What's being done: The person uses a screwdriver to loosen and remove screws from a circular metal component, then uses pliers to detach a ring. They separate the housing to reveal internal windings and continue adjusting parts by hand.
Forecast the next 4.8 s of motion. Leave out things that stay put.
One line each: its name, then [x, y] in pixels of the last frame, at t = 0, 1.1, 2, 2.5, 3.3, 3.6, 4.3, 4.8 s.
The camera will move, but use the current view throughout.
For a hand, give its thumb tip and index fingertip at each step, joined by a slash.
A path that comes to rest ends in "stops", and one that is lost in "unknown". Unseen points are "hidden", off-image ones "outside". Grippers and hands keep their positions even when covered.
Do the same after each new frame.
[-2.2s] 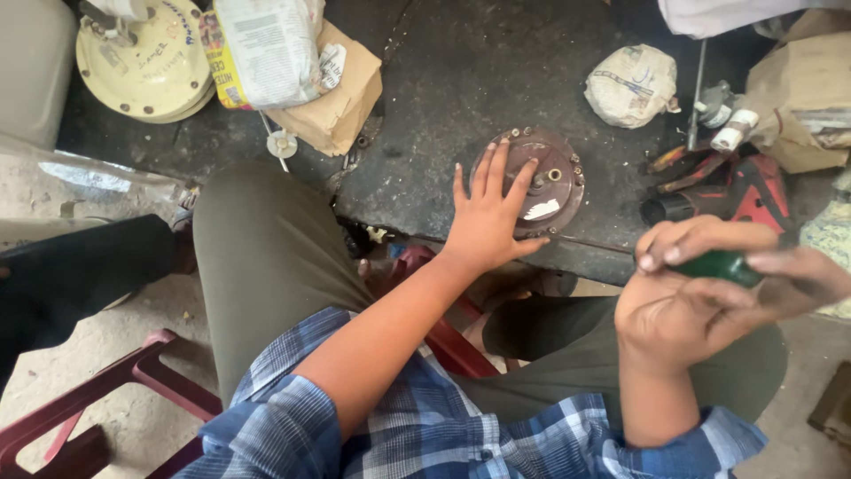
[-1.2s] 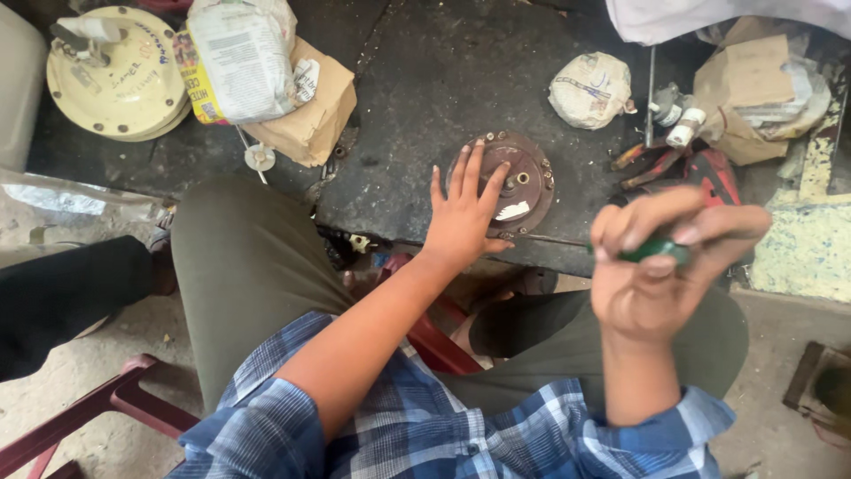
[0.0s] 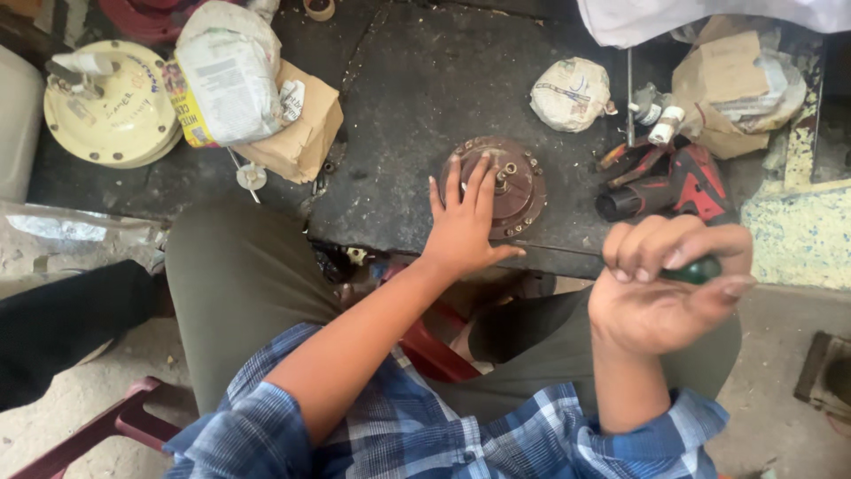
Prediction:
round maroon metal motor housing: [496, 188] [493, 187] [491, 176] [489, 172] [480, 158] [481, 149] [473, 134] [473, 134]
green-handled screwdriver: [652, 266] [594, 246] [601, 215] [587, 208] [512, 175] [519, 173] [545, 151] [539, 165]
left hand: [521, 257]/[492, 166] [507, 255]/[498, 175] [492, 244]/[496, 165] [486, 241]/[491, 159] [473, 223]/[478, 144] [472, 212]/[480, 137] [422, 158]/[432, 144] [410, 158]/[428, 149]
right hand: [755, 288]/[676, 261] [694, 273]/[658, 251] [740, 234]/[691, 211] [633, 214]/[667, 179] [569, 163]/[565, 148] [588, 179]/[576, 144] [650, 129]/[621, 128] [644, 134]/[596, 143]

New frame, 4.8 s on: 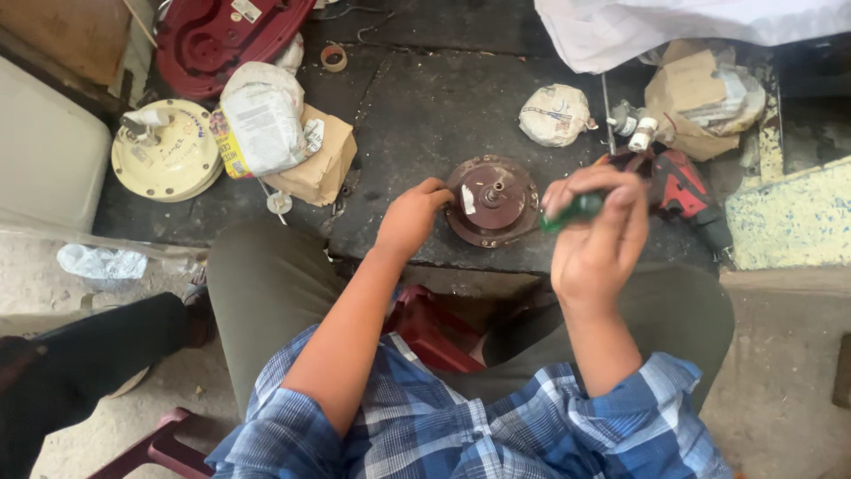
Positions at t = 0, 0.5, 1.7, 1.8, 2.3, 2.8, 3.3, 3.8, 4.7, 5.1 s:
green-handled screwdriver: [549, 224] [570, 211] [572, 161] [500, 121] stops
handful of small screws: hidden hidden hidden hidden hidden hidden hidden hidden [459, 206] [465, 223]
left hand: [434, 208]/[449, 199] [441, 206]/[443, 197] [440, 206]/[441, 195] [439, 203]/[440, 192] [437, 168]/[444, 166] [436, 182]/[438, 179] [451, 186]/[441, 183] [438, 181]/[442, 174] [444, 185]/[463, 183] [453, 199]/[475, 201]
right hand: [633, 194]/[596, 198] [639, 191]/[620, 193] [643, 179]/[653, 179] [602, 200]/[612, 192] [537, 192]/[547, 187] [536, 194]/[546, 180] [539, 199]/[547, 187] [554, 193]/[547, 188] [495, 210]/[497, 198] [547, 204]/[542, 184]

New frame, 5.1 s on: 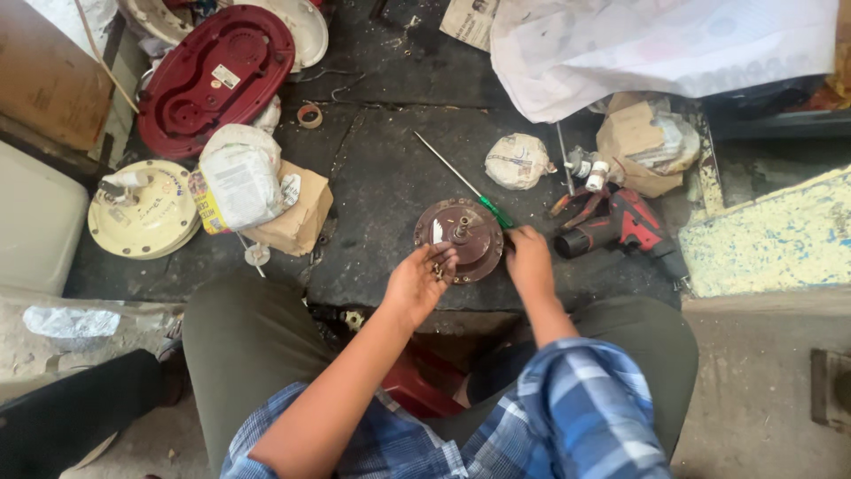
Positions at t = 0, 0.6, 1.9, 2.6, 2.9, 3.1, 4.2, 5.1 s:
green-handled screwdriver: [464, 181] [464, 181] [464, 181] [464, 181] [464, 181] [464, 181] [464, 181] [575, 255]
left hand: [425, 247]/[446, 249] [430, 246]/[452, 251] [448, 265]/[436, 270] [458, 266]/[446, 276] [462, 269]/[448, 282] [466, 274]/[451, 282] [436, 275]/[421, 272] [476, 286]/[494, 249]
right hand: [512, 248]/[506, 230] [480, 267]/[483, 262] [465, 287]/[464, 277] [472, 280]/[481, 277] [477, 278]/[487, 277] [480, 281]/[489, 277] [505, 214]/[501, 190] [626, 234]/[623, 229]

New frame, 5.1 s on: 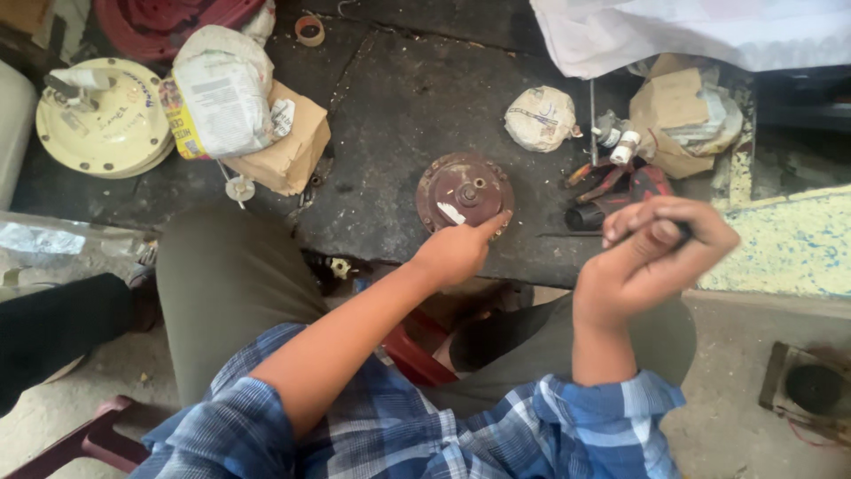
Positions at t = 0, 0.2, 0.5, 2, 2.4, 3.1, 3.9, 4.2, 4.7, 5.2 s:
green-handled screwdriver: [612, 234] [589, 232] [582, 230] [536, 244] [534, 245] [519, 220] [543, 211] stops
left hand: [480, 248]/[504, 212] [480, 248]/[507, 224] [480, 249]/[509, 229] [479, 236]/[502, 224] [468, 236]/[494, 224] [436, 204]/[454, 203] [432, 205]/[444, 218] [441, 215]/[457, 227] stops
right hand: [674, 218]/[664, 211] [665, 228]/[655, 221] [630, 205]/[638, 207] [602, 247]/[575, 232] [606, 249]/[592, 235] [491, 305]/[495, 297] [453, 243]/[454, 222] [465, 233]/[463, 227] [480, 239]/[476, 233] [471, 242]/[477, 234]

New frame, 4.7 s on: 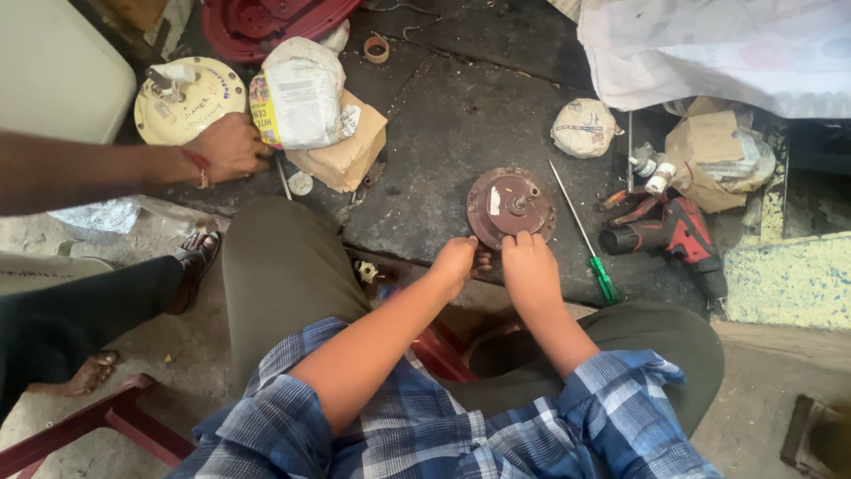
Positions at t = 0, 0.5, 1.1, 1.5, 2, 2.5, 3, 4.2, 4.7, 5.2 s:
left hand: [477, 233]/[490, 242] [473, 233]/[486, 243] [474, 244]/[488, 245] [478, 243]/[492, 244] [480, 243]/[493, 245] [483, 244]/[495, 243] [485, 246]/[500, 249] [462, 211]/[471, 237] [468, 212]/[469, 232] [466, 210]/[467, 229]
right hand: [514, 256]/[511, 251] [505, 259]/[512, 251] [496, 259]/[502, 247] [501, 254]/[506, 243] [504, 249]/[508, 243] [508, 248]/[517, 242] [501, 262]/[501, 253] [520, 246]/[526, 239] stops

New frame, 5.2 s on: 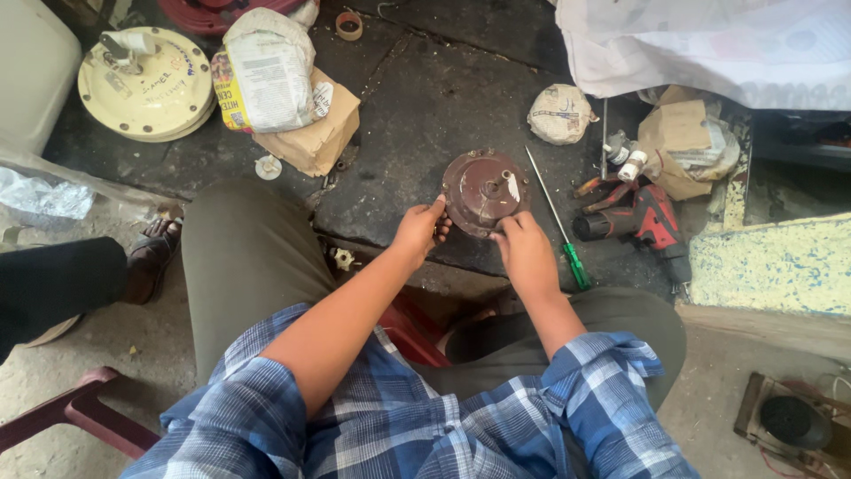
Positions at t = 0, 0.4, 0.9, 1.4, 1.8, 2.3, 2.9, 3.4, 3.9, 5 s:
left hand: [445, 193]/[446, 213] [444, 191]/[446, 211] [444, 191]/[446, 210] [446, 189]/[449, 208] [447, 191]/[450, 208] [467, 236]/[480, 243] [471, 240]/[487, 239] [468, 236]/[487, 235] stops
right hand: [495, 237]/[502, 229] [497, 236]/[497, 229] [497, 240]/[496, 229] [495, 239]/[496, 229] [494, 236]/[500, 232] [496, 233]/[503, 228] [486, 234]/[491, 229] [487, 233]/[496, 230] [484, 236]/[492, 230] [476, 247]/[476, 238]

